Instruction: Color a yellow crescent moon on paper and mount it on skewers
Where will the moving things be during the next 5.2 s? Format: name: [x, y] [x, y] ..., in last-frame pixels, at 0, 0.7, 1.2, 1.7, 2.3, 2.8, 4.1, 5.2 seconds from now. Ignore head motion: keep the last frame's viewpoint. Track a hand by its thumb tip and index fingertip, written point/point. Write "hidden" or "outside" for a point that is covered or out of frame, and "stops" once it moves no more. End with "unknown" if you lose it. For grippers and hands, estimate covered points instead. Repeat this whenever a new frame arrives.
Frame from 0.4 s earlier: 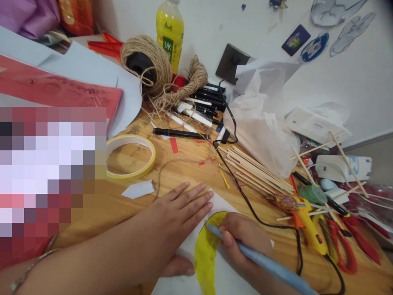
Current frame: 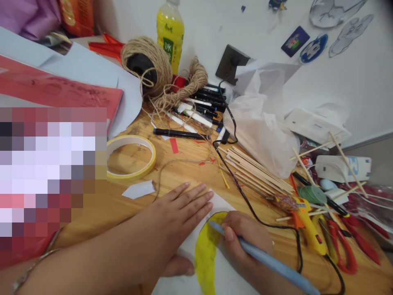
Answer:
white paper with yellow crescent moon: [210, 258] [216, 241] [213, 258] [211, 261] stops
light blue paint pen: [263, 258] [299, 237] [257, 254] [256, 262] [257, 265] [257, 264] [256, 267] [258, 261]
left hand: [190, 269]/[213, 207] [187, 253]/[205, 200] [195, 280]/[211, 209] [185, 278]/[212, 207] [184, 280]/[211, 208] [185, 279]/[212, 208] [184, 282]/[211, 209] [184, 278]/[212, 208]
right hand: [228, 229]/[222, 238] [266, 209]/[258, 228] [225, 239]/[218, 249] [211, 249]/[212, 252] [216, 247]/[210, 255] [217, 246]/[208, 256] [221, 246]/[212, 253] [225, 235]/[218, 241]

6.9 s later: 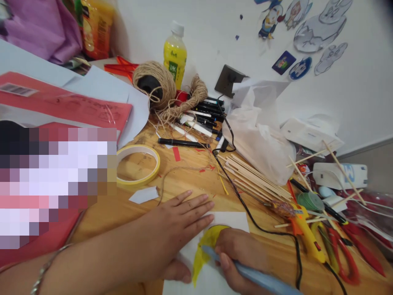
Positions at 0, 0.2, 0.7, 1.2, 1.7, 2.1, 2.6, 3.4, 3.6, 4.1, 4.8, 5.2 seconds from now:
right hand: [224, 254]/[213, 261] [222, 253]/[211, 260] [222, 252]/[212, 262] [223, 258]/[209, 263] [223, 252]/[210, 262] [221, 254]/[209, 262] [228, 243]/[215, 252] [226, 245]/[215, 253] [227, 244]/[215, 252] [227, 241]/[217, 250] [228, 237]/[221, 249] unknown

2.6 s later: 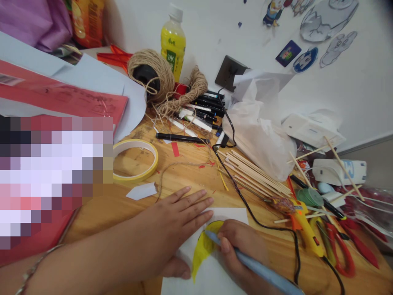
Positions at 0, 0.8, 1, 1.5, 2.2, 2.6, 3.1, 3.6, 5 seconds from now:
light blue paint pen: [252, 265] [251, 265] [250, 265] [251, 264] [254, 264] [256, 264] [258, 263] [252, 270] [246, 281]
left hand: [188, 275]/[212, 216] [183, 277]/[211, 216] [183, 277]/[211, 215] [189, 276]/[212, 215] [183, 277]/[212, 215] [185, 276]/[213, 215] [185, 279]/[212, 215] [186, 262]/[211, 213] [185, 283]/[211, 214]

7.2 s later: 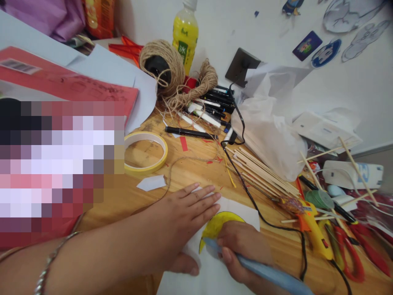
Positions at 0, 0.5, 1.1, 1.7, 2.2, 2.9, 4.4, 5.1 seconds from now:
light blue paint pen: [258, 268] [258, 265] [258, 265] [258, 266] [262, 263] [263, 262] [265, 259] [267, 257]
right hand: [228, 252]/[214, 254] [229, 248]/[215, 252] [228, 245]/[218, 248] [229, 245]/[218, 251] [229, 241]/[220, 247] [229, 240]/[219, 246] [229, 232]/[223, 242] [228, 229]/[223, 238]

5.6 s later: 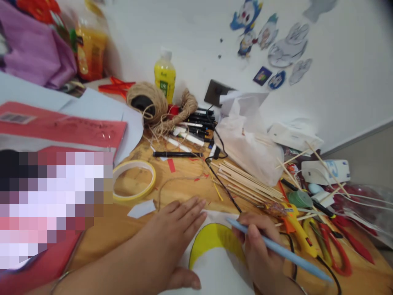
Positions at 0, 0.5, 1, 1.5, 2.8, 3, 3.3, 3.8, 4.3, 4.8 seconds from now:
white paper with yellow crescent moon: [213, 262] [209, 251] [199, 249] [199, 249] [223, 251] [229, 260] [227, 261] [233, 261] [231, 259] [220, 251]
light blue paint pen: [278, 249] [315, 227] [337, 237] [294, 241] [244, 268] [248, 279] [253, 268] [252, 272] [241, 267] [269, 239]
left hand: [199, 278]/[205, 218] [191, 232]/[193, 226] [183, 205]/[190, 204] [188, 206]/[182, 202] [209, 220]/[200, 231] [224, 267]/[206, 252] [226, 288]/[200, 249] [225, 273]/[205, 254] [221, 260]/[206, 260] [191, 206]/[184, 205]
right hand: [249, 224]/[242, 230] [287, 195]/[281, 193] [302, 201]/[293, 197] [265, 216]/[255, 208] [226, 257]/[214, 254] [221, 264]/[214, 264] [217, 255]/[220, 239] [216, 270]/[226, 242] [210, 258]/[217, 246] [245, 217]/[243, 208]

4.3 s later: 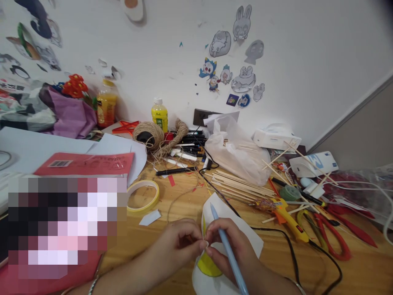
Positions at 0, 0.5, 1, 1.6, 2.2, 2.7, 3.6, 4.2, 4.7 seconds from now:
white paper with yellow crescent moon: [224, 248] [213, 242] [212, 254] [208, 257] [207, 252] stops
light blue paint pen: [228, 250] [248, 224] [251, 216] [243, 233] [242, 242] [241, 242] [241, 244] stops
left hand: [211, 245]/[203, 250] [187, 209]/[184, 211] [190, 233]/[201, 222] [197, 232]/[202, 235] [198, 235]/[205, 225] [198, 237]/[205, 226] stops
right hand: [205, 247]/[208, 236] [227, 209]/[228, 205] [237, 206]/[225, 203] [218, 223]/[220, 239] [221, 224]/[222, 239] [219, 223]/[221, 238] [219, 224]/[221, 240] stops

